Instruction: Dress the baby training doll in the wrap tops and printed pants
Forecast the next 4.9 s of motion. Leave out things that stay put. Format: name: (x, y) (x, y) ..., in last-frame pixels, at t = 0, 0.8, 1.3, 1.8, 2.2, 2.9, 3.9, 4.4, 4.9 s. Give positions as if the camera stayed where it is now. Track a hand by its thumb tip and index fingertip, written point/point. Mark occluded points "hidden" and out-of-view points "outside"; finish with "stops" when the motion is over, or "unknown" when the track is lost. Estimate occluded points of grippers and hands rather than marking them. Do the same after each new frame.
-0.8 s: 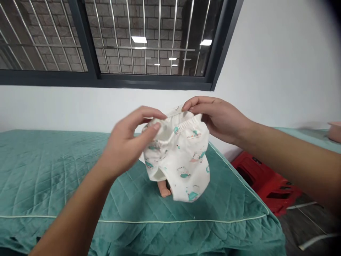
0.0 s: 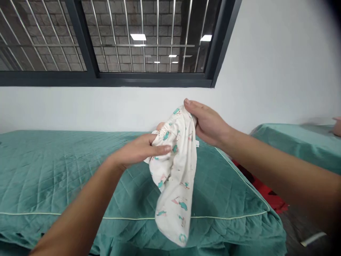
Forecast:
white printed baby pants: (176, 171) (166, 171) (170, 178) (170, 178) (164, 182) (167, 182) (167, 198) (168, 180) (169, 168)
baby training doll: (160, 127) (160, 127) (160, 127) (160, 127) (160, 127) (160, 127) (160, 127) (163, 144) (165, 140)
left hand: (169, 144)/(170, 146) (165, 151)/(167, 147) (172, 167)/(173, 162) (168, 168)/(171, 160) (168, 158)/(170, 156) (167, 163)/(171, 160) (178, 178)/(179, 181) (177, 157)/(178, 159) (175, 145)/(172, 150)
right hand: (187, 99)/(181, 114) (169, 147)/(165, 149) (174, 141)/(166, 147) (177, 152)/(167, 151) (175, 170)/(162, 171) (174, 160)/(167, 161) (177, 184)/(175, 176) (185, 168)/(183, 162) (183, 156)/(181, 151)

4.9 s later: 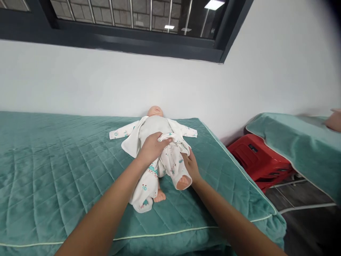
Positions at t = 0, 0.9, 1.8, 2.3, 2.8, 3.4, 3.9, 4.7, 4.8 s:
white printed baby pants: (163, 167) (154, 167) (153, 169) (156, 165) (156, 165) (153, 168) (158, 170) (163, 191) (164, 190)
left hand: (173, 137)/(168, 143) (145, 143)/(147, 144) (146, 141)/(147, 143) (148, 145)/(151, 143) (147, 145)/(152, 143) (143, 143)/(146, 145) (147, 151)/(152, 148) (160, 203)/(156, 194) (159, 202)/(156, 197)
right hand: (181, 151)/(178, 144) (148, 152)/(150, 150) (150, 155)/(145, 152) (153, 140)/(150, 141) (154, 142)/(149, 140) (150, 159)/(145, 158) (151, 151)/(147, 152) (158, 171)/(156, 169) (158, 173)/(156, 170)

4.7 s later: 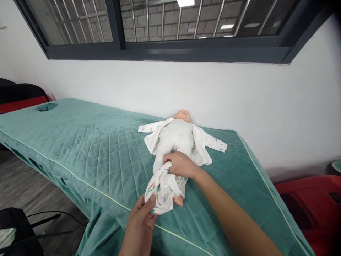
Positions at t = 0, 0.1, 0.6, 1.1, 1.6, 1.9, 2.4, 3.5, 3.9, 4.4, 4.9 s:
white printed baby pants: (165, 188) (166, 187) (160, 186) (161, 185) (162, 181) (162, 178) (164, 171) (167, 167) (167, 168) (169, 166) (172, 165)
left hand: (157, 193)/(158, 187) (156, 193)/(157, 190) (147, 183)/(146, 186) (150, 183)/(149, 188) (149, 172)/(150, 169) (148, 157)/(152, 154) (155, 146)/(160, 143) (152, 167)/(153, 165) (152, 162)/(154, 161) (158, 195)/(162, 186) (152, 172)/(154, 167)
right hand: (167, 169)/(166, 167) (166, 171)/(166, 168) (162, 172)/(167, 170) (162, 170)/(166, 169) (160, 171)/(168, 168) (161, 171)/(164, 167) (163, 160)/(164, 162) (167, 151)/(170, 156) (167, 152)/(170, 156) (177, 145)/(175, 146) (187, 144)/(185, 143)

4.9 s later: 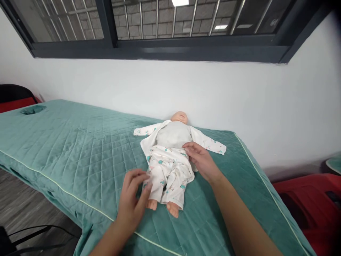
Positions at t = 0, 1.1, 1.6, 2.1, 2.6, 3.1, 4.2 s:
white printed baby pants: (169, 173) (171, 164) (171, 169) (172, 171) (173, 168) (175, 168) (172, 168)
baby training doll: (173, 142) (173, 142) (173, 142) (173, 142) (177, 137) (177, 134) (173, 128)
left hand: (148, 183)/(150, 177) (163, 132)/(159, 136) (157, 149)/(158, 145) (160, 141)/(159, 140) (162, 146)/(168, 140) (161, 144)/(167, 137) (165, 138)/(165, 137)
right hand: (185, 149)/(183, 148) (192, 143)/(194, 142) (190, 157)/(191, 156) (193, 155)/(191, 153) (189, 151)/(188, 147) (189, 151)/(187, 143) (191, 145)/(193, 144)

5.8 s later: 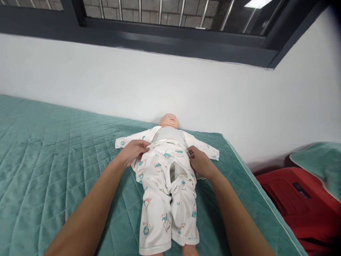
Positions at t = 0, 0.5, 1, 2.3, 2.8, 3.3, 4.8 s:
left hand: (151, 150)/(152, 148) (152, 156)/(153, 151) (153, 153)/(157, 145) (151, 143)/(150, 144) (146, 145)/(149, 145) (154, 144)/(156, 146) (150, 152)/(151, 149)
right hand: (190, 157)/(187, 155) (189, 158)/(186, 156) (187, 158)/(186, 159) (183, 157)/(184, 156) (185, 157)/(184, 153) (183, 155)/(180, 153) (182, 157)/(179, 154)

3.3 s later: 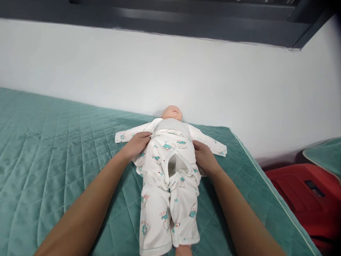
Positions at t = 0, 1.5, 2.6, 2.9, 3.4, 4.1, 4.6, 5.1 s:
left hand: (156, 139)/(158, 141) (152, 147)/(153, 144) (160, 143)/(161, 140) (157, 138)/(159, 142) (154, 139)/(154, 146) (162, 135)/(162, 136) (164, 126)/(162, 132) (168, 131)/(163, 134)
right hand: (187, 150)/(185, 148) (187, 152)/(183, 149) (186, 150)/(182, 145) (186, 150)/(182, 144) (186, 146)/(186, 147) (188, 141)/(186, 138) (182, 140)/(191, 145) (183, 132)/(186, 138)

